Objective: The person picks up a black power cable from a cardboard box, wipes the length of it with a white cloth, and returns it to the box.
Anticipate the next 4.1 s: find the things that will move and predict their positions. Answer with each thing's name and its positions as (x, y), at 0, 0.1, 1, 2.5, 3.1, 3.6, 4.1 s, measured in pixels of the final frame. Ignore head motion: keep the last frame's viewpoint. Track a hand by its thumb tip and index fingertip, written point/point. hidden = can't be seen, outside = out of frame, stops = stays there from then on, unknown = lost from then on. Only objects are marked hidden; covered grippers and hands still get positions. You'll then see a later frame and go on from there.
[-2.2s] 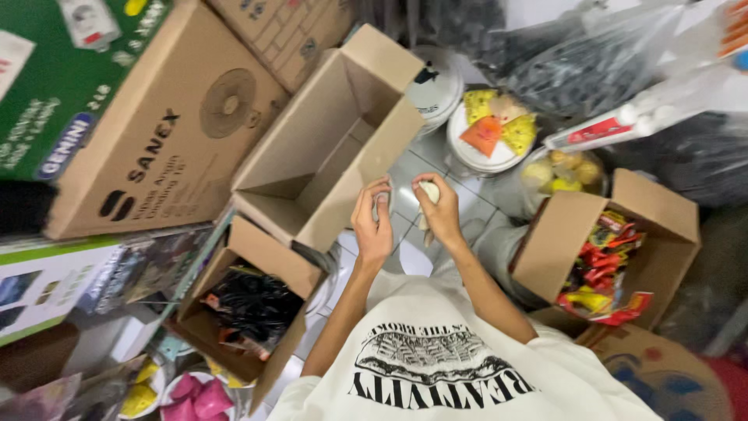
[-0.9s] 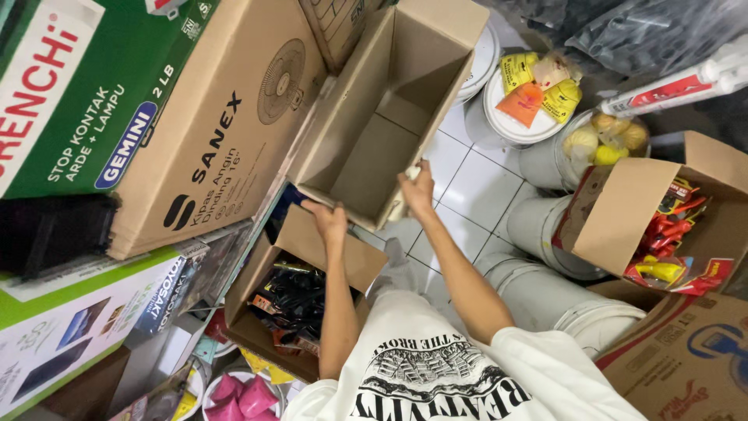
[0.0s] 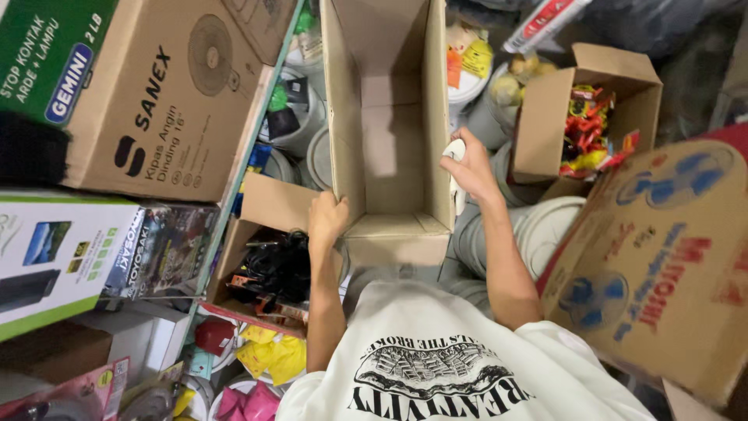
large empty cardboard box: (389, 129) (402, 143) (451, 205) (553, 316) (641, 368) (708, 414) outside
white cloth: (455, 156) (472, 172) (469, 335) outside outside outside outside
left hand: (345, 196)/(337, 201) (358, 212)/(350, 215) (412, 282)/(403, 277) (519, 310)/(502, 314) (616, 282)/(592, 293) (697, 321)/(671, 334) (747, 376)/(717, 376)
right hand: (443, 159)/(450, 147) (458, 176)/(466, 163) (470, 331)/(472, 321) outside outside outside outside

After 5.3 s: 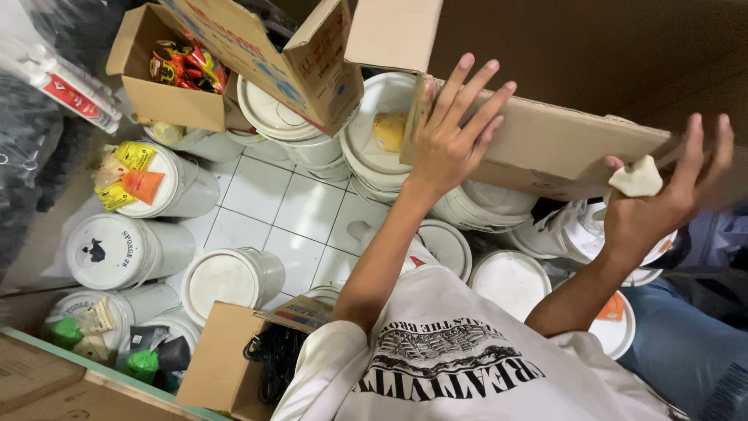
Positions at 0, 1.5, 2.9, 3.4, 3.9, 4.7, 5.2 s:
large empty cardboard box: (561, 99) (428, 410) hidden hidden hidden hidden hidden
open cardboard box of black cables: (259, 360) (259, 360) (230, 417) (237, 414) (220, 414) (148, 348) (142, 336)
white cloth: (637, 178) (263, 400) (169, 398) (182, 411) (167, 402) (91, 333) (81, 322)
left hand: (497, 116)/(513, 85) (250, 416)/(228, 413) outside outside outside (125, 404)/(141, 403) (109, 398)/(123, 393)
right hand: (594, 168)/(688, 125) (253, 404)/(223, 397) (178, 397)/(147, 393) (184, 408)/(178, 408) (173, 398)/(162, 400) (93, 329)/(85, 330) (84, 318)/(78, 317)

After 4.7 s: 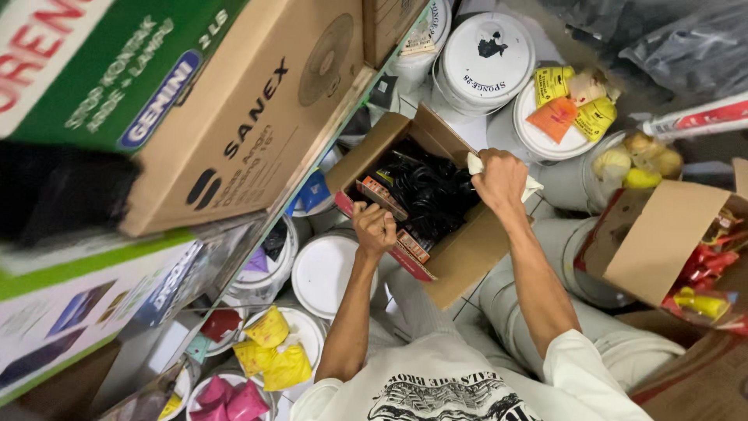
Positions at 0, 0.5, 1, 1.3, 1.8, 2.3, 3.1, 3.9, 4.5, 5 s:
open cardboard box of black cables: (418, 196) (426, 183) (424, 181) (418, 186) (416, 192) (418, 190) (414, 203) stops
white cloth: (476, 165) (476, 135) (493, 124) (476, 178) (447, 243) (449, 248) (437, 217) (537, 267) (600, 338) (636, 335)
coiled black power cable: hidden hidden hidden hidden hidden hidden (421, 209) (530, 239) (567, 312) (610, 327)
left hand: (390, 212)/(385, 227) (395, 185)/(394, 198) (393, 193)/(392, 201) (364, 223)/(363, 228) (369, 243)/(355, 230) (366, 239)/(359, 235) (406, 209)/(408, 208) (520, 253)/(521, 229) (573, 313)/(584, 275) (617, 330)/(637, 302)
right hand: (483, 173)/(482, 160) (483, 144)/(483, 134) (500, 132)/(506, 103) (475, 180)/(481, 161) (443, 245)/(460, 238) (438, 240)/(458, 238) (435, 212)/(434, 199) (536, 246)/(532, 241) (615, 337)/(621, 322) (652, 317)/(658, 326)

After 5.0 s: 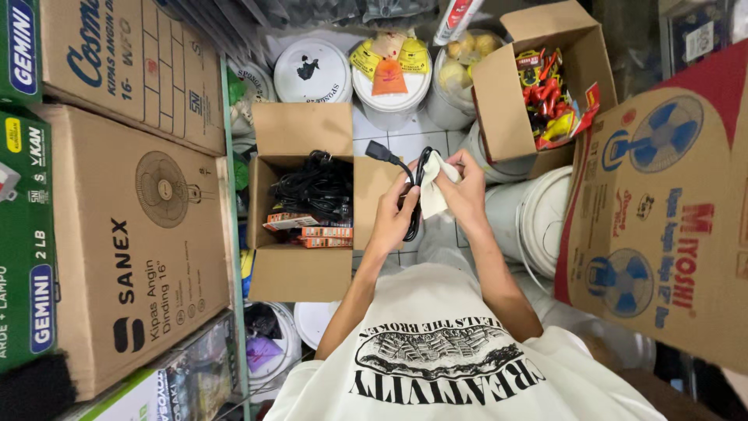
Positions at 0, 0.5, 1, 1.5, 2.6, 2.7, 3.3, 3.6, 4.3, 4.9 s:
white cloth: (435, 185) (502, 102) (495, 107) (529, 72) (522, 19) (523, 18) (543, 57) (548, 7) (552, 16) outside
coiled black power cable: (415, 193) (470, 127) (486, 126) (500, 107) (497, 78) (498, 77) (527, 30) (513, 50) (512, 50) (496, 74)
left hand: (418, 192)/(419, 162) (469, 127)/(461, 95) (494, 128)/(493, 118) (518, 101)/(515, 105) (503, 48)/(498, 50) (506, 43)/(499, 53) (526, 38)/(513, 44) (525, 31)/(513, 48) (509, 37)/(521, 58) (500, 46)/(509, 62)
right hand: (432, 165)/(444, 167) (514, 84)/(505, 83) (480, 98)/(490, 74) (516, 37)/(510, 65) (510, 35)/(529, 31) (511, 33)/(531, 29) (522, 45)/(519, 49) (534, 23)/(549, 18) (533, 17)/outside outside

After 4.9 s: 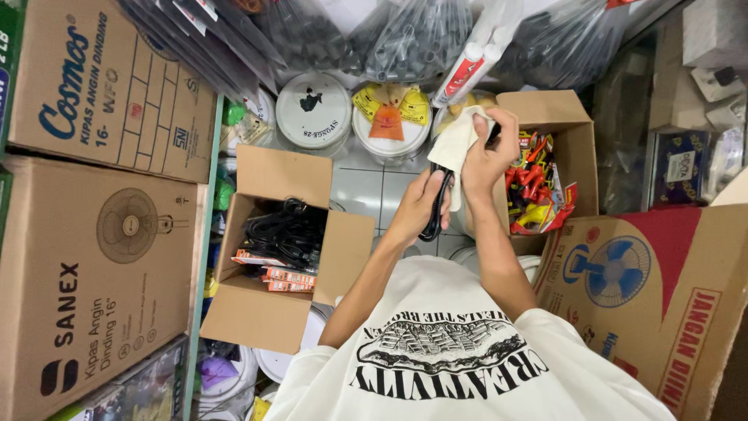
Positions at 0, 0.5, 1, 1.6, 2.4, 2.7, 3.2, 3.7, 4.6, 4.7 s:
white cloth: (456, 143) (507, 141) (356, 204) stops
coiled black power cable: (437, 196) (426, 182) (430, 191) (409, 187) (360, 208) (307, 238) (245, 257) (246, 252) hidden hidden
left hand: (440, 174)/(451, 187) (438, 176)/(447, 167) (441, 184)/(446, 172) (418, 181)/(422, 168) (365, 199)/(362, 191) (310, 233)/(307, 223) (253, 261)/(235, 248) (252, 262)/(238, 246) (347, 227)/(353, 213) (352, 221)/(356, 206)
right hand: (480, 116)/(484, 114) (556, 116)/(547, 113) (502, 126)/(493, 129) (470, 139)/(458, 127) (413, 181)/(402, 159) (350, 220)/(340, 204) (262, 267)/(251, 252) (283, 257)/(277, 240) (364, 228)/(365, 212) (371, 226)/(372, 210)

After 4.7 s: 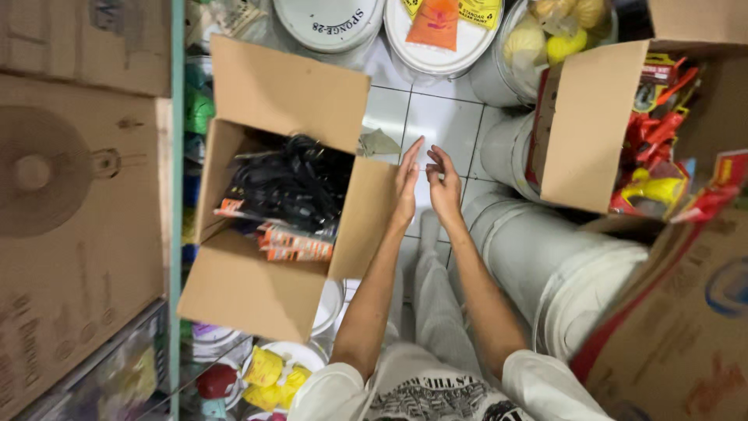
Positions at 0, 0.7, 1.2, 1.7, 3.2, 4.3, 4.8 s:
white cloth: (378, 144) (381, 132) (458, 82) (585, 142) (316, 176) (401, 259) (573, 284)
coiled black power cable: hidden hidden hidden hidden hidden (393, 273) (503, 265)
left hand: (416, 165)/(420, 142) (393, 101)/(387, 83) (438, 101)/(438, 83) (524, 157)/(524, 121) (302, 202)/(295, 176) (349, 263)/(366, 261) (508, 263)/(500, 222)
right hand: (431, 171)/(435, 147) (384, 136)/(379, 129) (455, 110)/(461, 98) (546, 161)/(562, 146) (354, 177)/(359, 167) (418, 227)/(404, 201) (529, 229)/(529, 207)

